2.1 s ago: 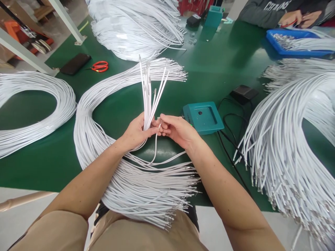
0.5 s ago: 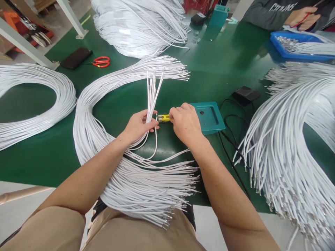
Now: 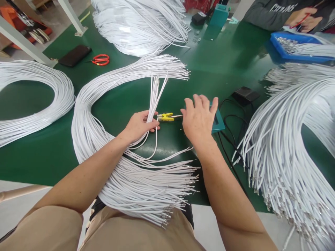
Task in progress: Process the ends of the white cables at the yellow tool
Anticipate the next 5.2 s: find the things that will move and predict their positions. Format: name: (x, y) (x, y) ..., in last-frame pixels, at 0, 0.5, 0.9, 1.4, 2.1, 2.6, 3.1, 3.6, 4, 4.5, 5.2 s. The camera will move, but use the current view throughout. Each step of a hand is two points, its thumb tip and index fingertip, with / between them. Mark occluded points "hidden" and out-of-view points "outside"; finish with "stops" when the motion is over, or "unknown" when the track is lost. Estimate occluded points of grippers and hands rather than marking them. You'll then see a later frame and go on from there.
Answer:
bunch of white cables: (153, 107) (146, 101) (147, 103) (144, 101) (148, 104) (149, 105) (148, 105) (147, 105) (150, 106) (150, 106) (153, 107)
single white cable: (157, 133) (154, 123) hidden hidden hidden hidden hidden hidden hidden hidden hidden
single white cable: hidden hidden hidden (158, 126) (156, 133) (156, 135) (156, 134) (155, 133) (153, 134) (155, 133) (157, 134)
left hand: (161, 123)/(159, 115) (157, 121)/(154, 106) (157, 117)/(155, 111) (155, 116)/(153, 115) (159, 124)/(153, 117) (162, 124)/(153, 118) (161, 123)/(152, 117) (160, 122)/(153, 115) (158, 122)/(160, 112) (159, 122)/(159, 111) (160, 124)/(160, 114)
right hand: (181, 110)/(181, 104) (146, 141)/(148, 142) (146, 157)/(151, 160) (155, 120)/(159, 127) (156, 116)/(159, 118) (164, 106)/(162, 117) (165, 108)/(160, 117) (160, 114)/(158, 115) (161, 118)/(160, 121) (174, 117)/(170, 117) (181, 109)/(182, 102)

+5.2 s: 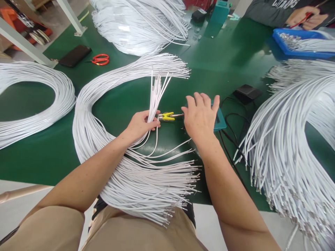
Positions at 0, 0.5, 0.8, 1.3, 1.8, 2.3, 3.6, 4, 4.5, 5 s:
bunch of white cables: (153, 107) (147, 103) (146, 100) (145, 100) (148, 103) (147, 103) (147, 103) (152, 105) stops
single white cable: (158, 133) (155, 117) hidden hidden hidden hidden hidden hidden hidden hidden
single white cable: hidden hidden hidden (161, 123) (158, 132) stops
left hand: (160, 123)/(160, 113) (158, 120)/(156, 107) (155, 115)/(155, 109) (156, 115)/(154, 112) (161, 121)/(153, 115) (161, 121)/(153, 115) (160, 120)/(157, 111) (159, 122)/(161, 112) (160, 122)/(159, 112) (160, 121)/(158, 111)
right hand: (182, 108)/(182, 101) (154, 131)/(154, 132) (146, 153)/(151, 158) (158, 118)/(162, 125) (156, 115)/(159, 117) (161, 114)/(166, 121) (161, 113)/(158, 115) (161, 118)/(161, 120) (173, 117)/(171, 115) (175, 116)/(171, 118)

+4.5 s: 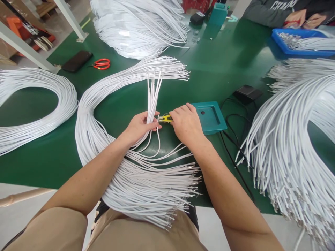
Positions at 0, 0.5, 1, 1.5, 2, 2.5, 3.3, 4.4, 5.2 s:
right hand: (174, 119)/(171, 117) (175, 118)/(171, 121) (165, 117)/(162, 121) (166, 116)/(163, 121) (163, 118)/(162, 125) (162, 119)/(162, 126) (166, 119)/(166, 123) (173, 116)/(170, 115) (177, 114)/(175, 113)

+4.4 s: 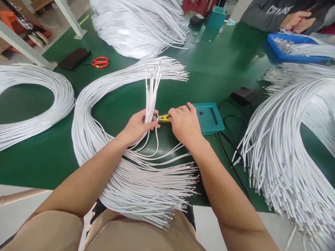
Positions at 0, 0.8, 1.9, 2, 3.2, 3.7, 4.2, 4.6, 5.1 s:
single white cable: hidden hidden (165, 111) (167, 115) (156, 135) stops
left hand: (159, 123)/(158, 113) (159, 125)/(158, 116) (158, 122)/(159, 117) (158, 121)/(158, 118) (160, 124)/(152, 119) (162, 125)/(155, 119) (160, 125)/(153, 119) (160, 125)/(154, 119) (160, 124)/(161, 112)
right hand: (172, 116)/(168, 115) (176, 114)/(174, 113) (161, 122)/(162, 129) (161, 117)/(164, 124) (158, 116)/(161, 118) (165, 106)/(160, 114) (163, 110)/(160, 119) (163, 110)/(160, 118) (162, 116)/(160, 121)

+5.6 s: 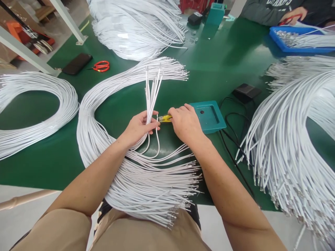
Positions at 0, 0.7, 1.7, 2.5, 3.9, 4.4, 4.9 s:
left hand: (161, 123)/(158, 114) (161, 126)/(160, 117) (159, 124)/(155, 110) (161, 126)/(154, 116) (158, 126)/(150, 117) (160, 128)/(152, 119) (162, 126)/(153, 120)
right hand: (174, 117)/(171, 116) (175, 118)/(172, 121) (151, 153)/(151, 156) (152, 157)/(150, 159) (158, 118)/(158, 120) (157, 119)/(161, 122) (163, 112)/(160, 118)

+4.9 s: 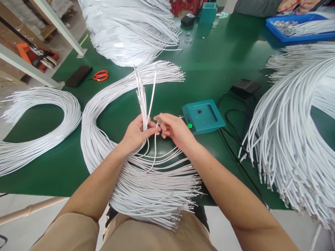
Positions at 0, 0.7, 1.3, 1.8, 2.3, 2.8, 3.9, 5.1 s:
left hand: (159, 129)/(150, 124) (158, 129)/(150, 123) (156, 127)/(152, 124) (158, 127)/(151, 120) (157, 129)/(158, 118) (158, 130)/(156, 115) (157, 127)/(155, 117) (157, 128)/(155, 119)
right hand: (158, 115)/(156, 121) (156, 119)/(155, 123) (158, 123)/(157, 122) (157, 120)/(157, 122) (164, 120)/(163, 122) (167, 119)/(162, 122) (170, 118)/(168, 118) (179, 111)/(178, 105)

